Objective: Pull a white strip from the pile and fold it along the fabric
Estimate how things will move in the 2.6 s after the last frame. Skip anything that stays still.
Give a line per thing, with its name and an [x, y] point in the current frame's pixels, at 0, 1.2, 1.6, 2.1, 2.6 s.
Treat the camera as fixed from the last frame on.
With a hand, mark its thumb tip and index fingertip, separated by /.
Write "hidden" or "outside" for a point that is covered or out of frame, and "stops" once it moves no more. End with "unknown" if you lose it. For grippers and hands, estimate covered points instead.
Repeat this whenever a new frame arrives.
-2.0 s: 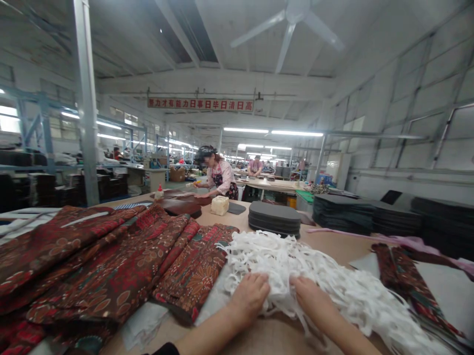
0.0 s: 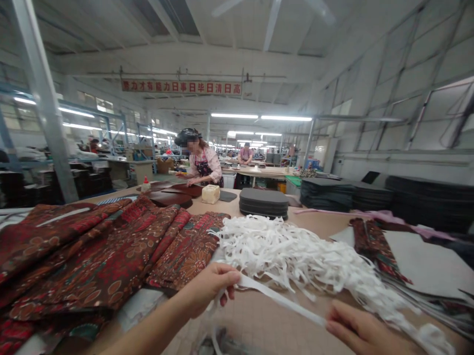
white fabric strip: hidden [344, 244] [313, 269] [350, 238] [289, 294]
left hand: [245, 275]/[240, 290] [237, 244]/[246, 245] [309, 313]/[314, 278] [332, 313]/[328, 282] [266, 299]/[271, 292]
right hand: [325, 323]/[336, 341] [345, 242]/[344, 246] [314, 259]/[310, 261] [356, 242]/[362, 238] [334, 297]/[330, 306]

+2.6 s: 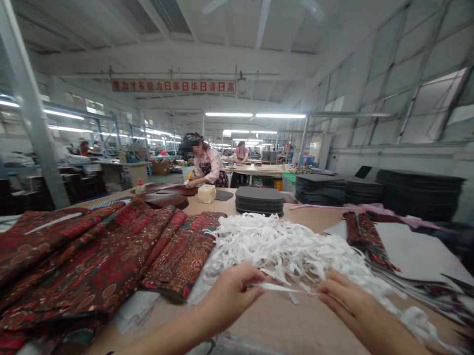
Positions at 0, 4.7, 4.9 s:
white fabric strip: [281, 288] outside outside
patterned fabric panel with grey backing: [237, 347] outside outside
right hand: [323, 288]/[320, 296] outside outside

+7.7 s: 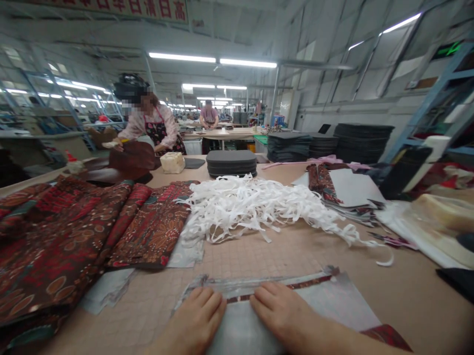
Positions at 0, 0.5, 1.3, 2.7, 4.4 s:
patterned fabric panel with grey backing: [267, 320] [275, 318] [248, 317] [228, 324] [297, 308]
left hand: [216, 312]/[227, 305] [209, 316]/[217, 311] [182, 318]/[192, 318] [181, 316]/[182, 305] [264, 293]/[269, 297]
right hand: [258, 314]/[254, 312] [250, 313]/[242, 311] [205, 323]/[199, 320] [200, 302]/[188, 308] [337, 286]/[321, 283]

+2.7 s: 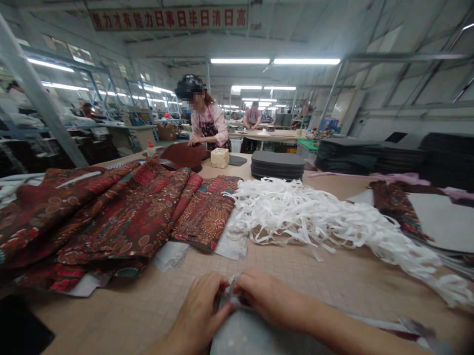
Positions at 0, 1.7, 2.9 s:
patterned fabric panel with grey backing: [274, 333] outside outside
left hand: [225, 303]/[229, 293] [320, 318]/[326, 325] [402, 338]/[405, 342]
right hand: [246, 298]/[236, 299] [431, 354]/[399, 338] [431, 342]/[414, 336]

